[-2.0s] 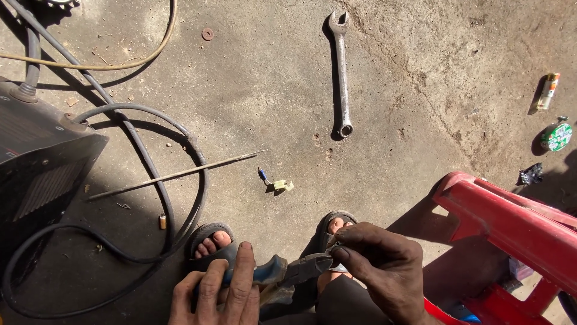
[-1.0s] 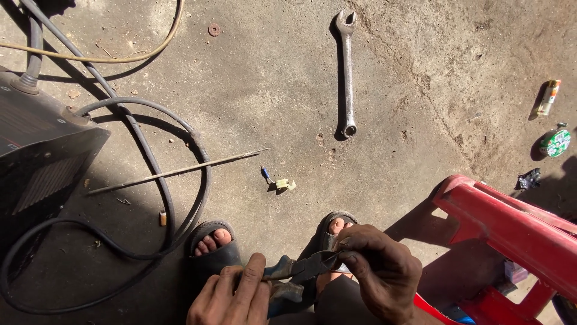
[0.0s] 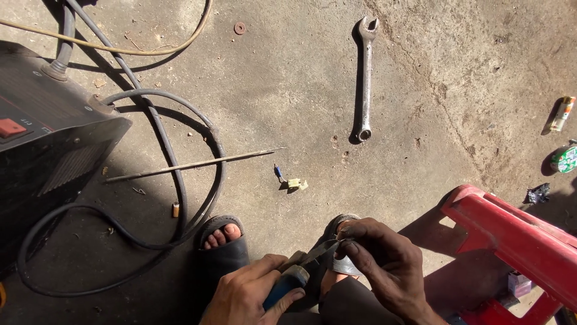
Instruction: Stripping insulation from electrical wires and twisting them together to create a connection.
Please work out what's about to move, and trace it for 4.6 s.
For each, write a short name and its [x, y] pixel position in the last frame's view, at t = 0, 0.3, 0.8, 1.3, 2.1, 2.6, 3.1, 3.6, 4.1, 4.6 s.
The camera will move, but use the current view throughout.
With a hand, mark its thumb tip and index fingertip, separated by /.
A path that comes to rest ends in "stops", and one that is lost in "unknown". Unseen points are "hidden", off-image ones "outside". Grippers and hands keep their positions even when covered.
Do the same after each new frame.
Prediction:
blue-handled cutting pliers: [293, 274] [285, 268] [280, 271] [277, 279] [275, 277] [271, 272] [273, 273] [272, 207] [289, 209] [289, 209]
small wired metal connector: [341, 240] [332, 243] [326, 248] [320, 253] [315, 242] [317, 245] [318, 247] [332, 211] [371, 201] [397, 213]
left hand: [303, 291]/[291, 279] [271, 280]/[262, 283] [286, 289]/[269, 286] [246, 271]/[248, 286] [245, 271]/[244, 278] [240, 268]/[242, 285] [275, 288]/[258, 283] [286, 224]/[263, 210] [336, 230]/[343, 203] [387, 255]/[400, 223]
right hand: [347, 251]/[343, 233] [339, 255]/[330, 236] [331, 247]/[321, 231] [328, 254]/[322, 247] [338, 271]/[319, 242] [331, 258]/[315, 239] [321, 253]/[314, 242] [336, 217]/[328, 201] [377, 206]/[368, 190] [402, 219]/[398, 203]

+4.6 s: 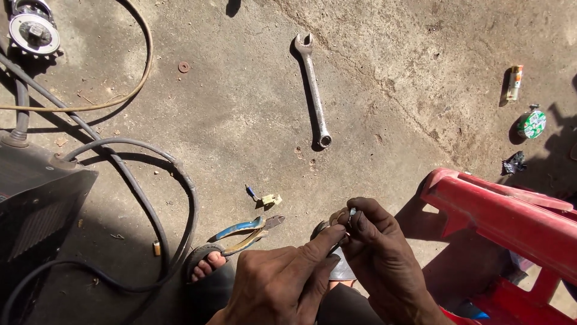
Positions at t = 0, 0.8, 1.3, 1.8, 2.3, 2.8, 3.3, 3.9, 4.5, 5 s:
thin metal rod: hidden hidden hidden hidden hidden [328, 259] [298, 255] [297, 254] hidden hidden
small wired metal connector: [352, 214] [353, 226] [349, 227] [348, 228] [352, 227] [355, 229] [335, 243] [325, 255] [343, 241] [349, 246]
left hand: [332, 259]/[336, 227] [335, 258]/[337, 234] [331, 256]/[332, 232] [333, 260]/[345, 253] [328, 265]/[342, 237] [337, 271]/[344, 230] [322, 253]/[321, 234] [313, 259]/[319, 260] [321, 277]/[331, 257] [333, 277]/[338, 253]
right hand: [357, 219]/[352, 204] [355, 231]/[358, 222] [349, 236]/[357, 225] [348, 233]/[354, 225] [351, 230]/[359, 222] [357, 238]/[365, 225] [336, 255]/[350, 242] [329, 259]/[327, 253] [351, 244]/[343, 237] [357, 251]/[356, 242]

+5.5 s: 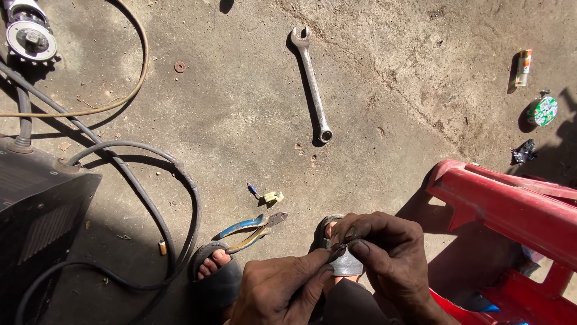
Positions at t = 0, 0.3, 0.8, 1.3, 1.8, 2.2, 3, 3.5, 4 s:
small wired metal connector: [346, 244] [350, 244] [349, 245] [348, 247] [349, 247] [352, 245] [348, 237] [354, 239] [362, 239]
left hand: [333, 273]/[333, 250] [335, 277]/[336, 255] [333, 276]/[337, 256] [334, 277]/[338, 256] [333, 280]/[338, 258] [335, 273]/[336, 256] [320, 257]/[324, 243] [333, 262]/[331, 243] [341, 261]/[336, 252]
right hand: [354, 247]/[353, 239] [351, 244]/[352, 244] [350, 247]/[352, 244] [348, 249]/[350, 243] [348, 252]/[351, 250] [349, 250]/[353, 254] [346, 243]/[347, 247] [358, 241]/[346, 239] [359, 241]/[351, 247]

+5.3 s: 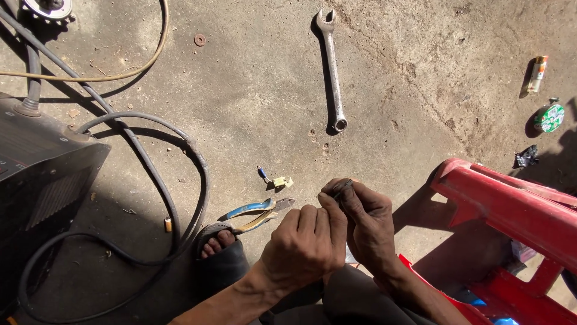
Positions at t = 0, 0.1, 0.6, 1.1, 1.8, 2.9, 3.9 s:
blue-handled cutting pliers: [265, 211] [265, 211] [265, 211] [265, 211] [265, 211] [265, 211] [271, 260]
thin metal rod: hidden hidden hidden hidden [219, 258] [249, 277] [174, 213]
small wired metal connector: [340, 189] [336, 186] [357, 210] [366, 225] [355, 247] [352, 246] [342, 233]
left hand: [331, 204]/[323, 197] [328, 203]/[321, 192] [340, 224]/[337, 215] [337, 244]/[344, 223] [336, 250]/[341, 237] [347, 258]/[338, 233] [276, 274]/[259, 264]
right hand: [343, 190]/[330, 200] [339, 187]/[325, 191] [372, 210]/[351, 195] [372, 229]/[360, 218] [361, 250]/[356, 243] [356, 242]/[354, 241] [347, 244]/[346, 234]

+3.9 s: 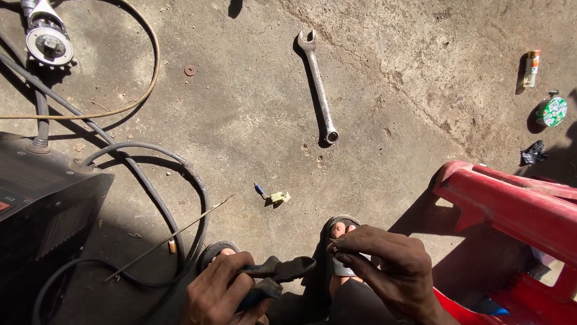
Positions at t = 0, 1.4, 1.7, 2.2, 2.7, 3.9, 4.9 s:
blue-handled cutting pliers: [269, 277] [276, 287] [276, 288] [277, 291] [281, 296] [279, 296] [271, 283]
small wired metal connector: [332, 247] [329, 264] [329, 263] [327, 266] [329, 270] [326, 273] [325, 265]
left hand: [269, 293]/[254, 282] [263, 301]/[254, 288] [267, 304]/[248, 297] [250, 291]/[248, 302] [249, 293]/[246, 309] [252, 297]/[243, 308] [245, 289]/[250, 283]
right hand: [337, 258]/[335, 248] [338, 271]/[332, 260] [339, 267]/[330, 261] [337, 268]/[330, 264] [337, 273]/[331, 267] [332, 273]/[327, 267] [328, 270]/[325, 259]

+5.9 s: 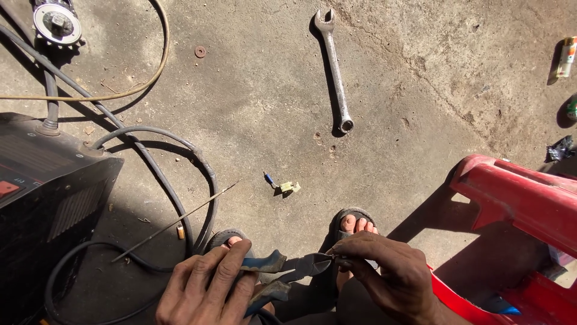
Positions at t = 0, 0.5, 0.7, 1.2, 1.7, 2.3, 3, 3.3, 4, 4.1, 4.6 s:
blue-handled cutting pliers: [279, 275] [282, 274] [283, 273] [291, 269] [281, 272] [277, 291] [275, 312] [84, 270] [261, 223] [260, 222] [249, 229]
small wired metal connector: [336, 258] [337, 258] [335, 253] [338, 246] [330, 253] [321, 262] [316, 285] [357, 269] [328, 263] [326, 264] [312, 269]
left hand: [269, 294]/[252, 276] [248, 289]/[259, 279] [252, 275]/[265, 269] [254, 284]/[274, 267] [245, 287]/[240, 259] [283, 322]/[279, 308] [265, 321]/[273, 321] [118, 289]/[139, 293] [261, 250]/[252, 233] [275, 253]/[266, 228] [309, 271]/[305, 267]
right hand: [341, 262]/[338, 251] [339, 262]/[337, 256] [338, 257]/[337, 251] [357, 257]/[342, 245] [342, 264]/[331, 246] [334, 279]/[328, 258] [330, 303]/[321, 281] [355, 269]/[359, 264] [330, 270]/[332, 260] [327, 270]/[330, 261] [320, 277]/[320, 267]

